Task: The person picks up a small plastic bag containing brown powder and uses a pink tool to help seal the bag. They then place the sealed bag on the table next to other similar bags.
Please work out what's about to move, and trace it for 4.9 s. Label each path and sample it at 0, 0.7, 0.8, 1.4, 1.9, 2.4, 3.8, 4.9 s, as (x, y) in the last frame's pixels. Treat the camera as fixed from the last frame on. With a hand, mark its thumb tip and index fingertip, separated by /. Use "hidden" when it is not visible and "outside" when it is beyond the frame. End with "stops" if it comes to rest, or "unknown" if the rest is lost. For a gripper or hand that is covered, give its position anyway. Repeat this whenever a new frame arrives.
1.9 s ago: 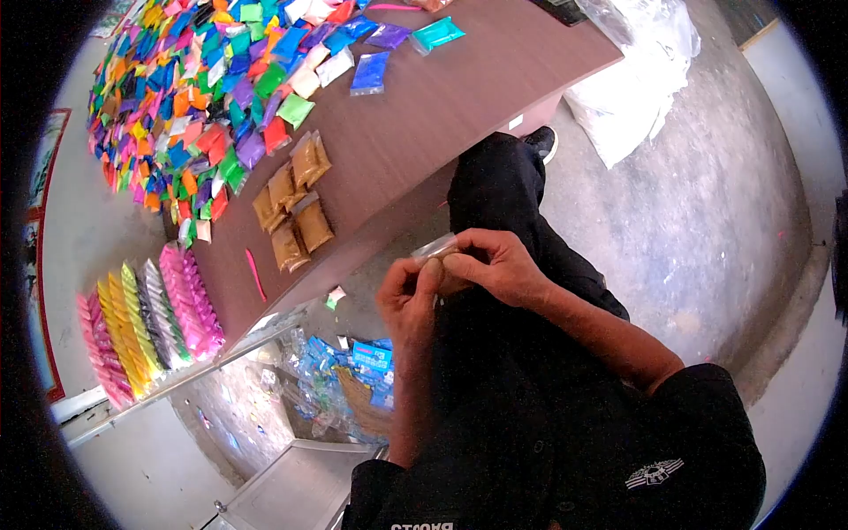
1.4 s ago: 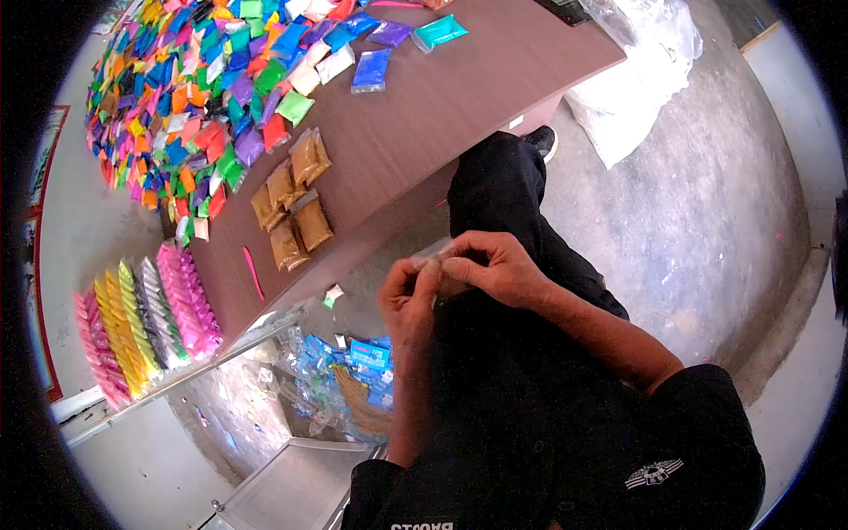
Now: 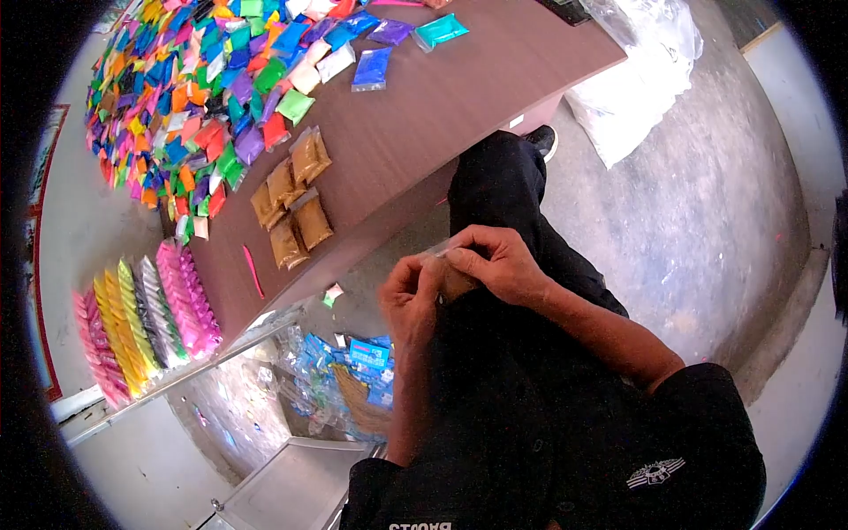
small plastic bag of brown powder: (450, 276) (450, 278) (448, 279) (445, 259) (443, 252) (438, 251) (415, 226) (409, 127)
left hand: (433, 261)/(436, 263) (430, 261)/(434, 261) (429, 262)/(432, 262) (445, 269)/(446, 266) (449, 267)/(449, 265) (451, 270)/(445, 263) (400, 219)/(402, 219) (404, 120)/(405, 127)
right hand: (451, 256)/(450, 257) (450, 259)/(447, 258) (449, 260)/(447, 258) (453, 247)/(449, 248) (451, 245)/(447, 241) (446, 250)/(440, 240) (418, 213)/(411, 212) (410, 110)/(411, 112)

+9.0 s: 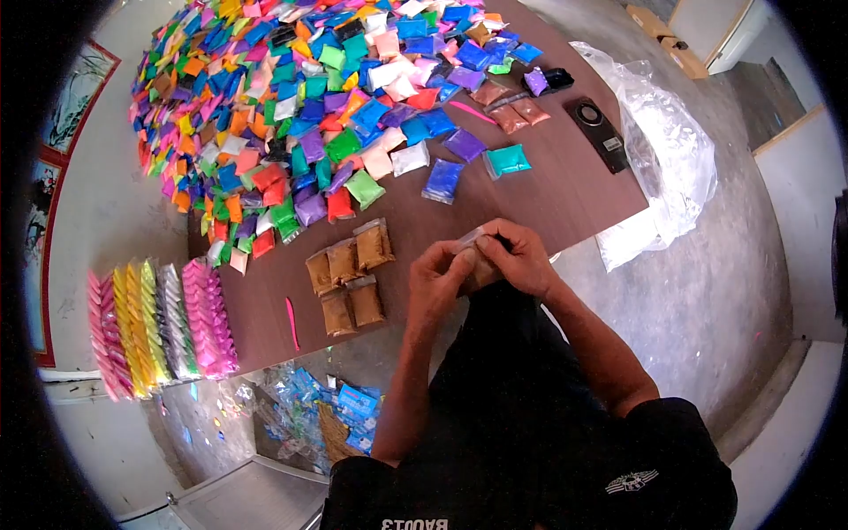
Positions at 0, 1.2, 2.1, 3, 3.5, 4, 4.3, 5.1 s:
small plastic bag of brown powder: (477, 262) (474, 264) (474, 244) (470, 236) (469, 242) (471, 247) (474, 252) (474, 259)

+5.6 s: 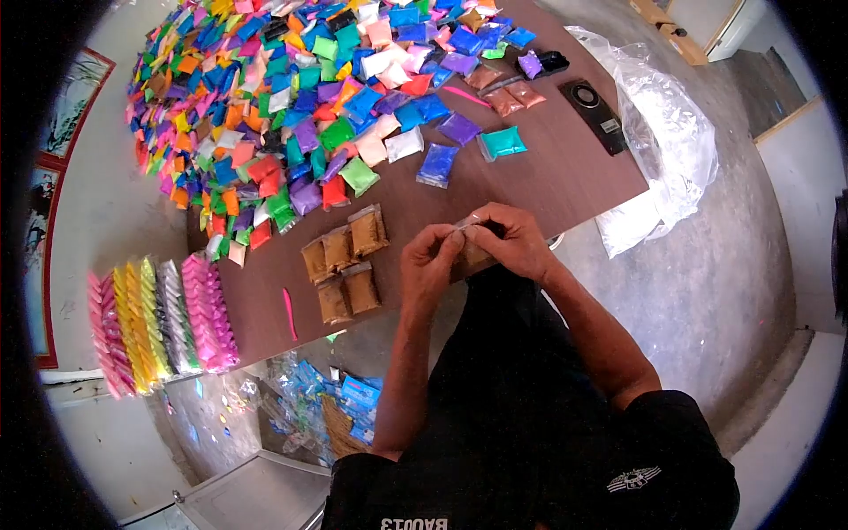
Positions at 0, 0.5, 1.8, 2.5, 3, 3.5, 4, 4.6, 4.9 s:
small plastic bag of brown powder: (470, 248) (471, 246) (469, 227) (473, 227) (476, 238) (475, 244) (474, 246) (475, 240) (476, 236)
left hand: (458, 236)/(461, 232) (467, 241)/(468, 234) (471, 236)/(468, 227) (465, 224)/(467, 235) (465, 234)/(466, 236) (461, 233)/(463, 232) (459, 232)/(461, 232) (476, 238)/(474, 236) (478, 244)/(471, 237)

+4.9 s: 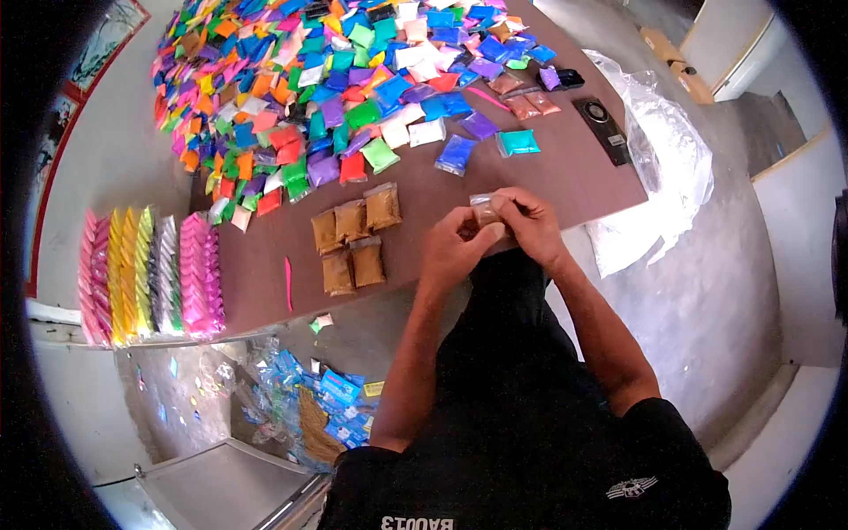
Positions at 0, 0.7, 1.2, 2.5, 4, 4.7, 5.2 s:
small plastic bag of brown powder: (489, 219) (477, 221) (471, 218) (483, 220) stops
pink plastic sculpting tool: (289, 284) (289, 284) (288, 278) (270, 267) (461, 214) (455, 227) (461, 240)
left hand: (491, 225)/(483, 220) (378, 257)/(369, 249) (283, 282)/(279, 283) (273, 270)/(273, 270) (463, 213)/(457, 217) (457, 226)/(451, 228) (464, 239)/(459, 240)
right hand: (495, 204)/(488, 204) (478, 206)/(476, 201) (478, 233)/(480, 210) (483, 251)/(486, 219) (487, 243)/(486, 228) (484, 241)/(491, 223) (490, 235)/(493, 219)

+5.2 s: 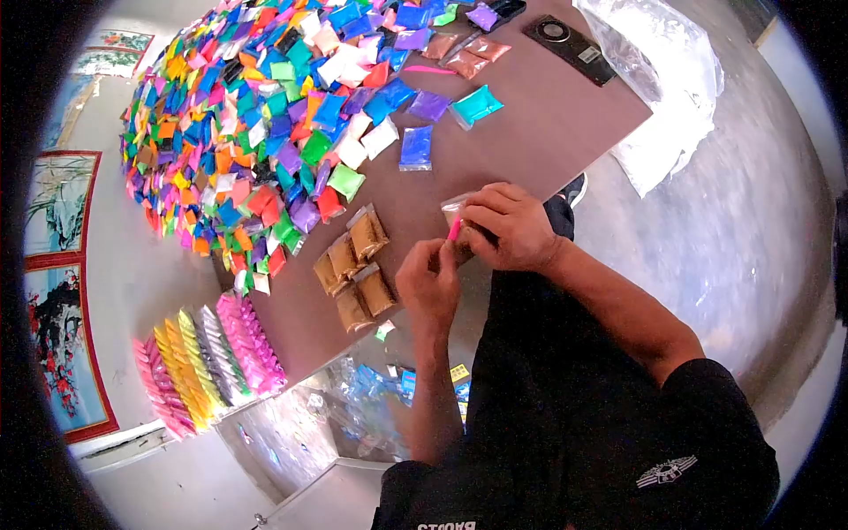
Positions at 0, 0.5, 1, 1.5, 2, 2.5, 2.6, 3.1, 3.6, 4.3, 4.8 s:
pink plastic sculpting tool: (450, 240) (453, 246) (426, 238) (444, 245) (430, 245) (447, 249) (441, 249) (451, 237) (464, 233) (433, 219) (425, 219)
left hand: (448, 243)/(445, 244) (451, 253)/(448, 255) (432, 244)/(430, 248) (446, 251)/(441, 253) (429, 251)/(426, 253) (448, 255)/(446, 257) (441, 252)/(439, 257) (452, 240)/(449, 246) (464, 236)/(459, 242) (435, 220)/(427, 229) (425, 222)/(417, 228)

